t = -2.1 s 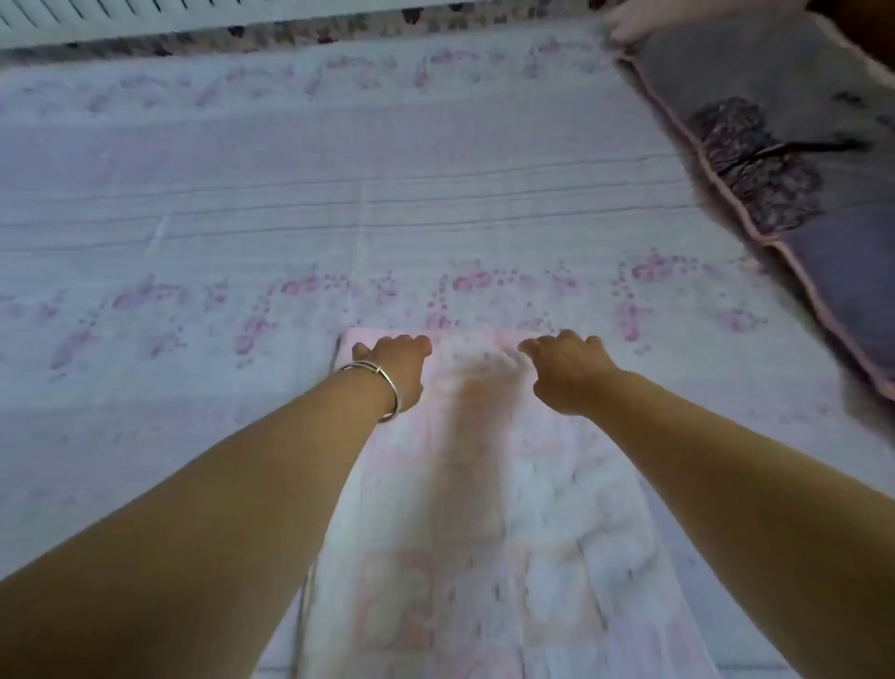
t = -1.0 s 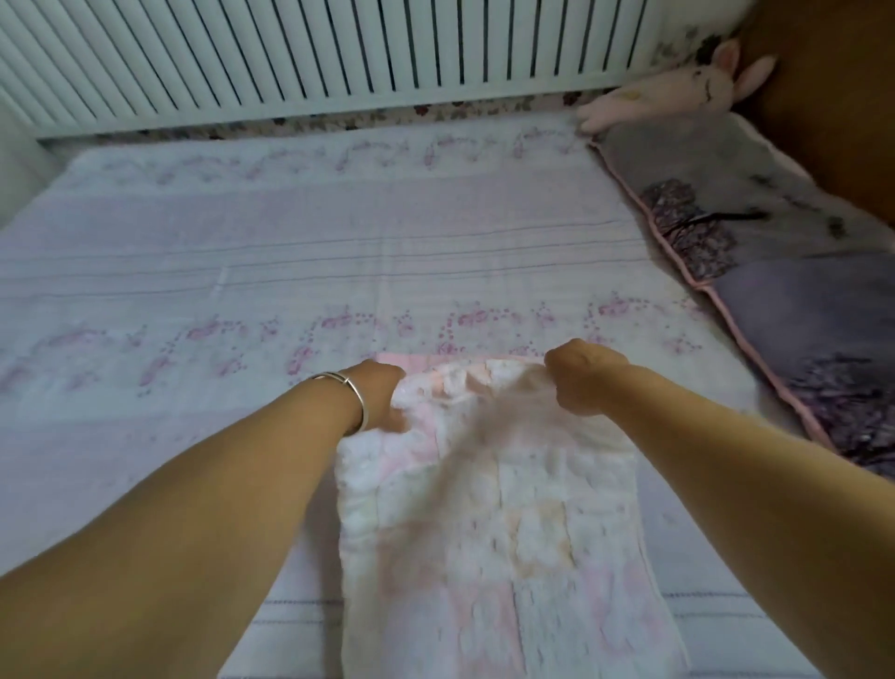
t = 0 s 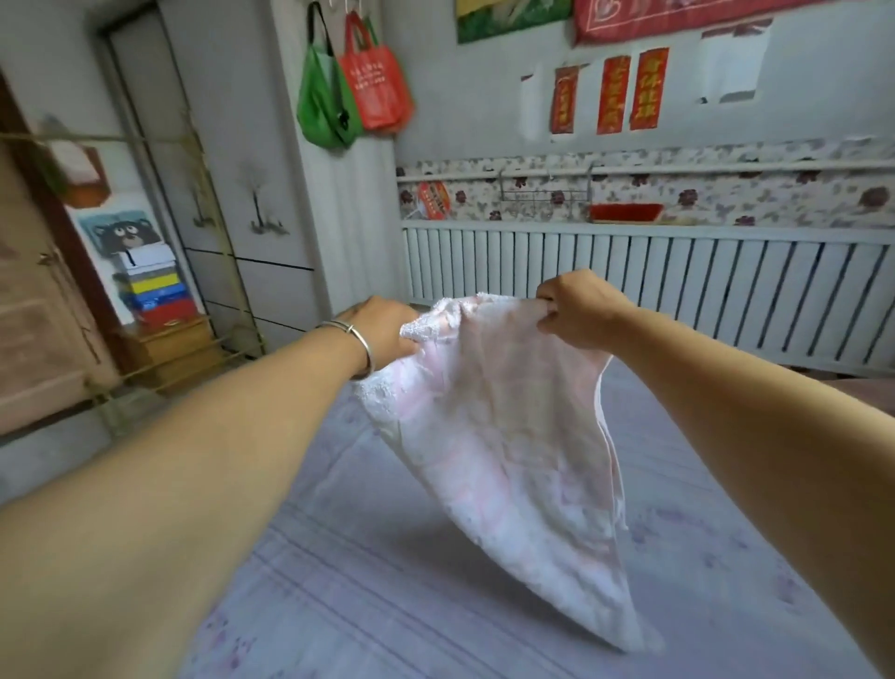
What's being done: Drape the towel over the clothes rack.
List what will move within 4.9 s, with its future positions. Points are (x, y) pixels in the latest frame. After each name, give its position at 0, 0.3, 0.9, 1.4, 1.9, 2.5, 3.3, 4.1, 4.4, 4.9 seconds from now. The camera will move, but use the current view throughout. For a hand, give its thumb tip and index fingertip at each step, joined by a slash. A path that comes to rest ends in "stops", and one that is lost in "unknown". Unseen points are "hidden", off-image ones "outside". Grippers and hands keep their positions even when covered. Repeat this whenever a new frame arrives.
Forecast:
pink and white checkered towel: (510, 441) (254, 450) outside outside outside outside (63, 223) (115, 202) stops
left hand: (419, 341)/(412, 322) (171, 327)/(164, 323) outside outside outside outside (41, 185)/(59, 187) (91, 171)/(103, 174) (114, 172)/(114, 173) (103, 170)/(101, 169)
right hand: (546, 314)/(553, 319) (316, 296)/(320, 299) outside outside outside outside (91, 183)/(87, 180) (114, 168)/(115, 171) (111, 169)/(111, 172) (134, 166)/(129, 167)

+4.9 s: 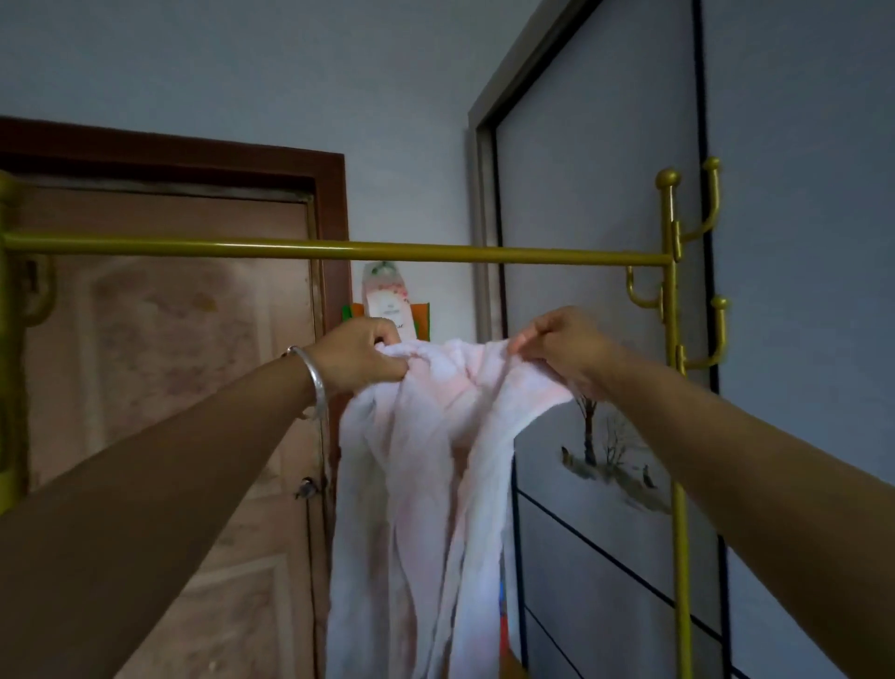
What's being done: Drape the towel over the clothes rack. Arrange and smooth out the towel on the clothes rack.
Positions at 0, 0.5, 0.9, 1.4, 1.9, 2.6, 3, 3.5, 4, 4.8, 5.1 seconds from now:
pink and white checkered towel: (427, 511) (471, 480) (481, 490) (455, 461) (431, 415) (414, 343) (413, 353) (428, 387) (444, 450) (453, 456) (451, 436)
left hand: (413, 365)/(405, 363) (444, 299)/(452, 286) (444, 317)/(453, 345) (423, 332)/(402, 325) (345, 271)/(361, 273) (323, 216)/(348, 167) (355, 216)/(324, 231) (364, 229)/(346, 239) (391, 460)/(425, 375) (371, 308)/(379, 295) (315, 289)/(309, 267)
right hand: (524, 347)/(509, 353) (483, 342)/(469, 281) (468, 346)/(472, 311) (501, 314)/(498, 293) (505, 285)/(510, 275) (493, 241)/(492, 178) (458, 219)/(482, 247) (477, 225)/(483, 246) (503, 336)/(461, 318) (399, 386)/(397, 321) (494, 263)/(477, 257)

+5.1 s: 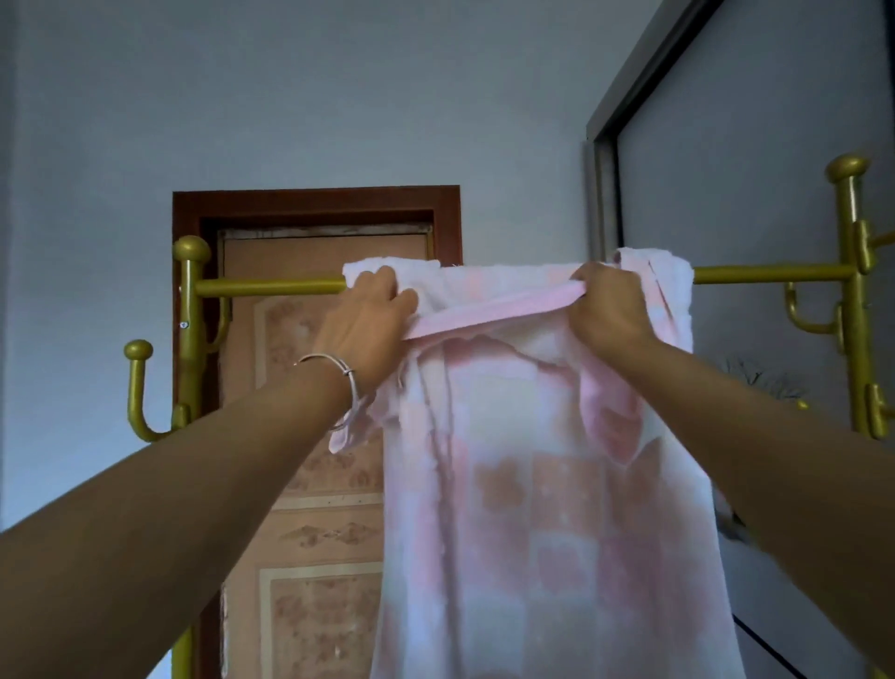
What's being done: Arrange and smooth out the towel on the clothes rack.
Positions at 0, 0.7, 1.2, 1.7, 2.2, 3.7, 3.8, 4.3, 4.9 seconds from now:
pink and white checkered towel: (538, 476) (510, 410) (534, 400) (515, 398) (500, 383) (515, 394) (521, 398) (532, 402) (545, 390)
left hand: (408, 322)/(403, 302) (440, 203)/(446, 194) (515, 271)/(508, 231) (488, 231)/(490, 235) (393, 244)/(411, 231) (502, 302)/(508, 251) (544, 308)/(554, 236) (597, 257)/(582, 243) (612, 248)/(611, 251)
right hand: (591, 290)/(574, 284) (577, 249)/(568, 252) (501, 214)/(497, 227) (489, 263)/(492, 187) (449, 259)/(443, 181) (513, 194)/(508, 209) (556, 202)/(540, 209) (628, 289)/(631, 264) (676, 264)/(670, 262)

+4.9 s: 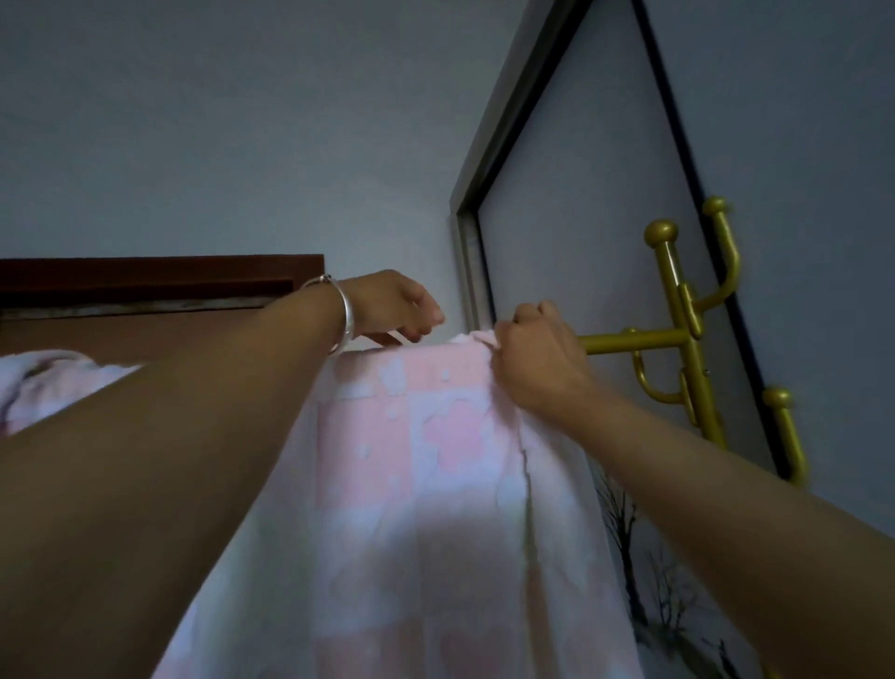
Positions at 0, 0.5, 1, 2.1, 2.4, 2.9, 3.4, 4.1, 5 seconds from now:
pink and white checkered towel: (357, 525) (387, 527) (399, 540) (432, 518) (450, 513) (472, 506) (488, 504) (497, 518) (309, 626)
left hand: (434, 321)/(437, 324) (457, 329)/(461, 338) (501, 328)/(490, 329) (518, 345)/(522, 329) (514, 340)/(539, 329) (567, 335)/(568, 323) (593, 340)/(585, 328) (605, 358)/(572, 331) (118, 376)/(119, 343)
right hand: (506, 338)/(504, 335) (534, 311)/(532, 332) (548, 340)/(566, 327) (571, 334)/(570, 343) (637, 333)/(647, 331) (616, 330)/(626, 335) (627, 322)/(636, 330) (675, 320)/(663, 318) (151, 357)/(172, 362)

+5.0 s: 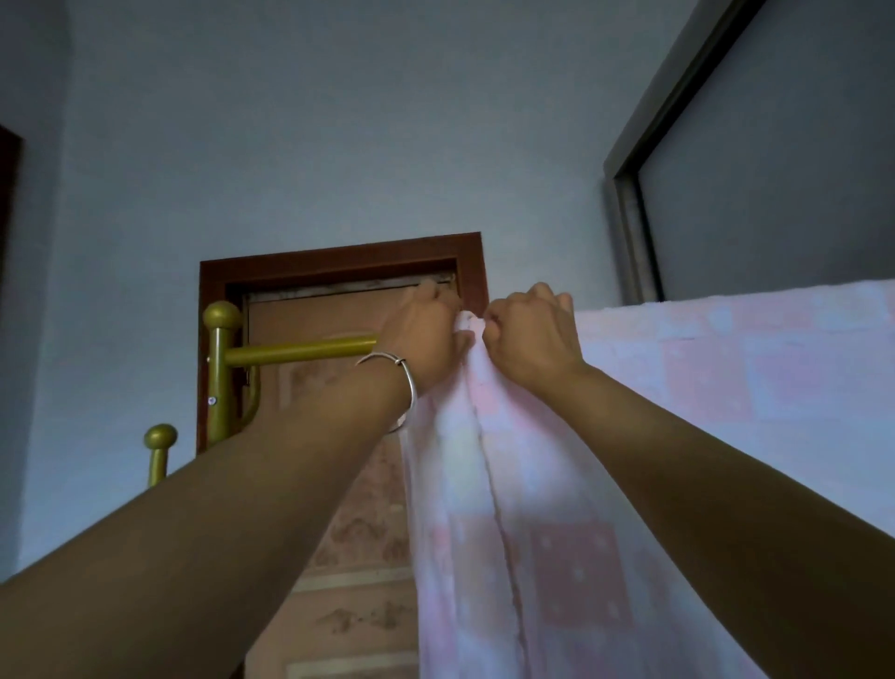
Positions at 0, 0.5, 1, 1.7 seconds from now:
pink and white checkered towel: (636, 511) (614, 506) (588, 493) (534, 507)
left hand: (470, 325)/(457, 303) (425, 325)/(431, 333) (365, 308)/(373, 295) (305, 336)/(319, 323)
right hand: (492, 311)/(490, 316) (474, 310)/(477, 317) (477, 310)/(478, 319) (473, 327)/(480, 345)

